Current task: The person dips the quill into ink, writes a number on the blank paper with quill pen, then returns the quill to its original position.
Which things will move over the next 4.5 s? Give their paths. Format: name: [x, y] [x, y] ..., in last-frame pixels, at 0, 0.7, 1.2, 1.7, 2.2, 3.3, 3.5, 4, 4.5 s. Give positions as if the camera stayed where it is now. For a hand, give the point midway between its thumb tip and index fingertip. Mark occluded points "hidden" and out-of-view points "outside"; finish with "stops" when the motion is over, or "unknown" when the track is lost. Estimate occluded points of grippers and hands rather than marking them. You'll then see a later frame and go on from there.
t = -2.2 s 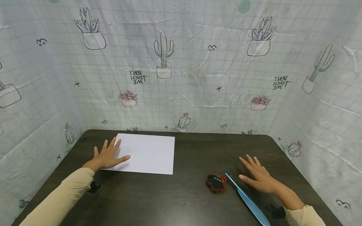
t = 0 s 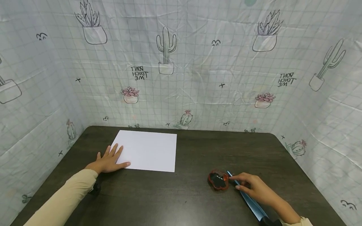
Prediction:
blue feather quill pen: [248, 198] [245, 192] [238, 181] [244, 182] [261, 171] [252, 167] [250, 166] [244, 167] [240, 168]
right hand: [238, 182] [239, 173] [243, 160] [242, 161] [243, 161] [234, 167] [233, 169] [231, 176] [228, 176]

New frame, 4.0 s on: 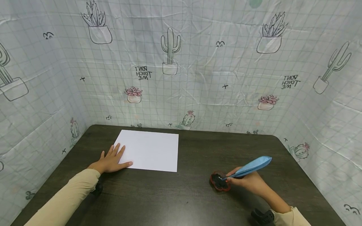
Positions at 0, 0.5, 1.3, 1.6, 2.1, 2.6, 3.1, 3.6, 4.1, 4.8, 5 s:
blue feather quill pen: [247, 169] [243, 169] [241, 169] [241, 168] [242, 168] [242, 168] [244, 168] [235, 157] [207, 138] [180, 133] [176, 135]
right hand: [233, 177] [230, 178] [229, 177] [230, 178] [230, 177] [229, 177] [229, 174] [217, 159] [194, 139] [173, 135] [170, 136]

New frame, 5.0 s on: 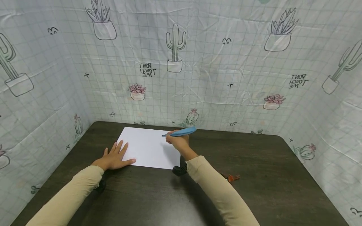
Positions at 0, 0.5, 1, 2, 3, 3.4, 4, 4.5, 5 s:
blue feather quill pen: [179, 133] [173, 135] [169, 138] [168, 140] [164, 142] [163, 144] [167, 145] [169, 146] [171, 146]
right hand: [173, 135] [169, 137] [166, 139] [166, 140] [160, 144] [158, 147] [162, 150] [164, 152] [167, 152]

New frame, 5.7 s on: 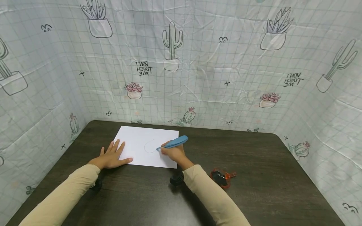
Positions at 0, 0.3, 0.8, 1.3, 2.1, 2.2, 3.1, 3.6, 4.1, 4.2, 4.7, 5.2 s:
blue feather quill pen: [173, 143] [172, 143] [169, 143] [165, 144] [160, 146] [160, 146] [162, 143] [170, 137] [189, 134] [196, 132] [225, 136] hidden
right hand: [168, 147] [167, 145] [165, 145] [161, 145] [156, 148] [156, 149] [158, 145] [165, 138] [181, 133] [189, 131] [213, 132] unknown

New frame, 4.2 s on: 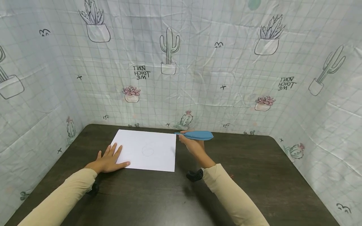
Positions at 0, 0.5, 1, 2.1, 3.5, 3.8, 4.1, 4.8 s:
blue feather quill pen: [193, 135] [221, 138] hidden [251, 181] [239, 187] [241, 193] [243, 198] [243, 200]
right hand: [186, 134] [210, 135] unknown

